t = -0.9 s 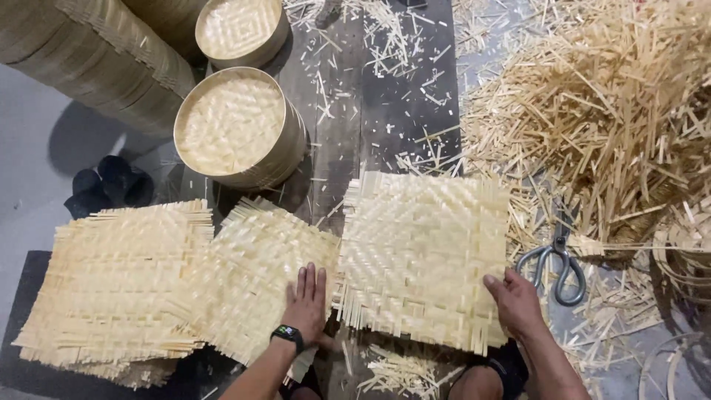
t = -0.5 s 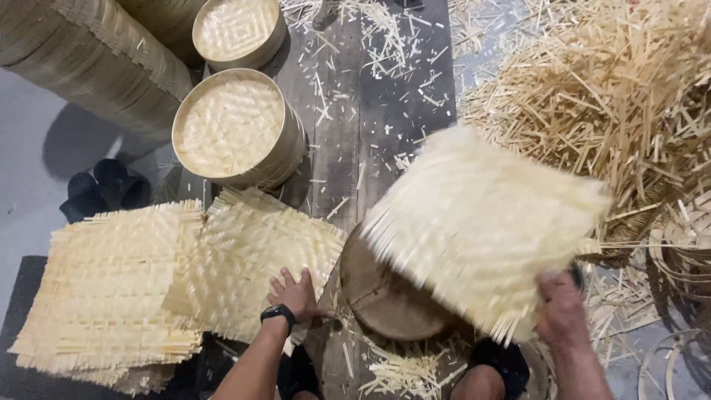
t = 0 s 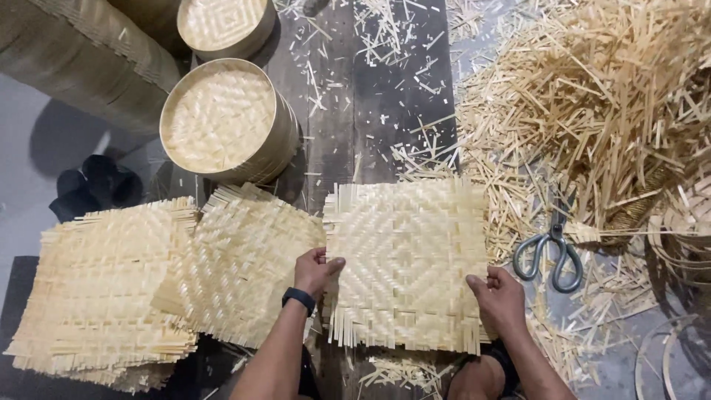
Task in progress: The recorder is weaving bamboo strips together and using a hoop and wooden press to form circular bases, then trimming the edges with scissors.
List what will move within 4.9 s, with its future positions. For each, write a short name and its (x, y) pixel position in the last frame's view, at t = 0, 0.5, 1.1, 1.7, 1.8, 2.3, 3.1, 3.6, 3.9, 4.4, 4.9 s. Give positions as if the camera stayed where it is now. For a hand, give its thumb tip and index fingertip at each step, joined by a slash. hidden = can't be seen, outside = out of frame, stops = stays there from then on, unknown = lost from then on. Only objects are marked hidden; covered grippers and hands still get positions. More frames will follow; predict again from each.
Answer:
square woven bamboo mat: (407, 264) (398, 261) (400, 256) (419, 247) (432, 275) (398, 258) (409, 256) stops
thin bamboo hoop: hidden hidden hidden hidden hidden hidden outside outside outside (432, 249) (397, 231)
left hand: (342, 261)/(328, 251) (344, 259)/(329, 251) (349, 276)/(335, 273) (415, 313)/(417, 315) (442, 345)/(441, 343) (344, 261)/(327, 256) (382, 313)/(387, 313) (408, 327)/(409, 350) (444, 255)/(437, 224) (327, 210)/(333, 228) (311, 222)/(322, 216)
right hand: (471, 280)/(482, 275) (410, 298)/(412, 263) (408, 302)/(412, 264) (409, 299)/(409, 265) (410, 299)/(410, 265) (408, 298)/(408, 265) (583, 286)/(614, 269) outside outside (527, 195)/(512, 173) (490, 221)/(495, 204)

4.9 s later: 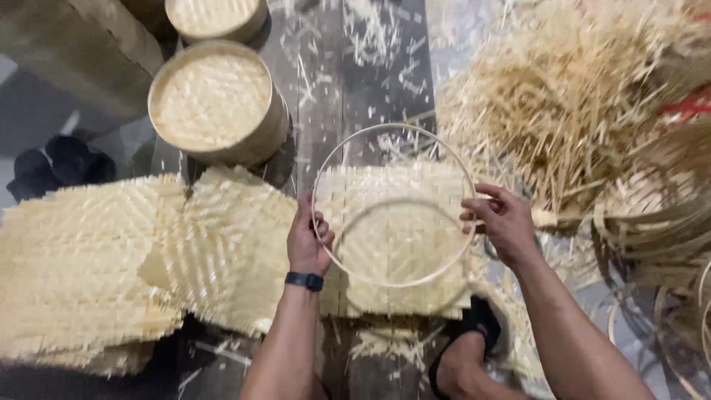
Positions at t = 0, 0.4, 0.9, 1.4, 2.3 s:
thin bamboo hoop: (394, 206) (387, 237) (386, 236) (385, 241) (396, 228)
left hand: (301, 203)/(312, 198) (324, 240)/(315, 233) (323, 242)/(317, 240) (326, 242)/(321, 238) (377, 179)/(379, 178)
right hand: (472, 201)/(475, 187) (446, 234)/(453, 220) (447, 236)/(453, 233) (445, 240)/(451, 237) (366, 306)/(367, 256)

